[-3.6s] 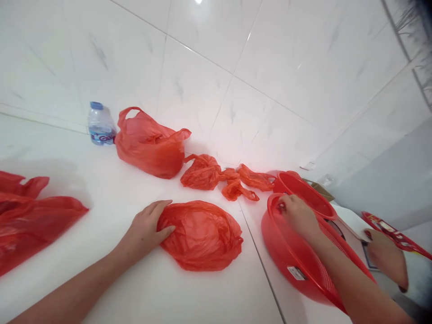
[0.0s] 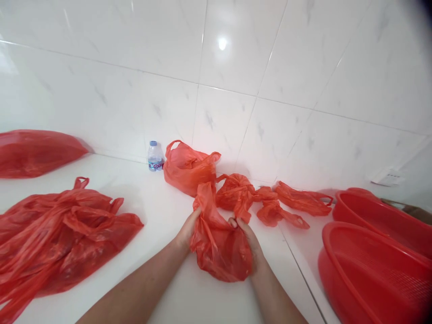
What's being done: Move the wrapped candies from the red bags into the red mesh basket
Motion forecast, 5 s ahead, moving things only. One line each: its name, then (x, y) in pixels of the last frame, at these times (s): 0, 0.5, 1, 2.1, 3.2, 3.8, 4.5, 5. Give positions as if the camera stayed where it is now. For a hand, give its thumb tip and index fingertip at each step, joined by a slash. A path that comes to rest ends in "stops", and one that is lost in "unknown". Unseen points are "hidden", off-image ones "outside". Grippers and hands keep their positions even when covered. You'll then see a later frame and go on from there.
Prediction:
red plastic bag: (220, 241) (224, 246) (226, 261) (226, 255) (253, 284) (243, 274) (244, 268) (254, 266)
right hand: (238, 217)/(235, 227) (241, 213)/(229, 220) (228, 218)/(231, 236) (226, 231)/(227, 218) (259, 220)/(247, 219) (236, 235)/(238, 232) (240, 230)/(239, 226) (255, 223)/(252, 216)

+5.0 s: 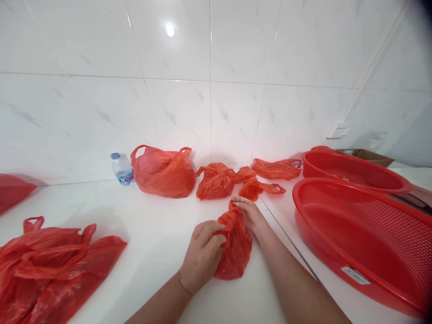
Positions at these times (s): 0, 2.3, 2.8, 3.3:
red plastic bag: (234, 243) hidden outside outside
red plastic bag: (254, 188) (257, 188) (221, 219) (192, 216)
right hand: (236, 204)/(233, 199) (249, 198)/(254, 186) (201, 249)/(198, 241) (217, 219)/(222, 231)

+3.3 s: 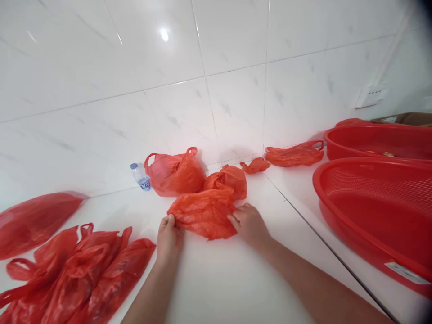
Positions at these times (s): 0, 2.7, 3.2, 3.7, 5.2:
red plastic bag: (204, 214) (223, 226) (214, 231) (216, 248) (215, 231)
left hand: (173, 213)/(173, 217) (200, 218)/(209, 226) (166, 230)/(165, 217) (211, 248)/(224, 238) unknown
right hand: (231, 215)/(237, 227) (228, 226)/(220, 225) (231, 242)/(231, 223) (235, 264)/(220, 239) (224, 207)/(225, 209)

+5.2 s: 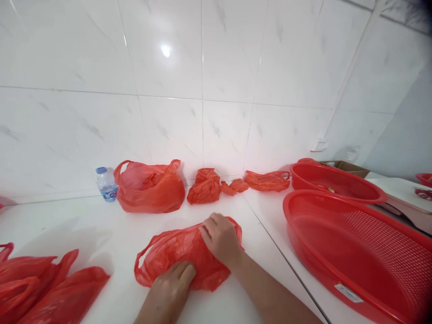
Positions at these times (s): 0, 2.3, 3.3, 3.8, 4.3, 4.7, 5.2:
red plastic bag: (188, 256) (178, 248) stops
small round red basin: (334, 184) (334, 184) (334, 183) (305, 183) (274, 183) (244, 197) (242, 209)
large red mesh basket: (359, 252) (414, 287) (366, 261) stops
right hand: (204, 228)/(205, 230) outside/(384, 314) (316, 188)/(321, 186) unknown

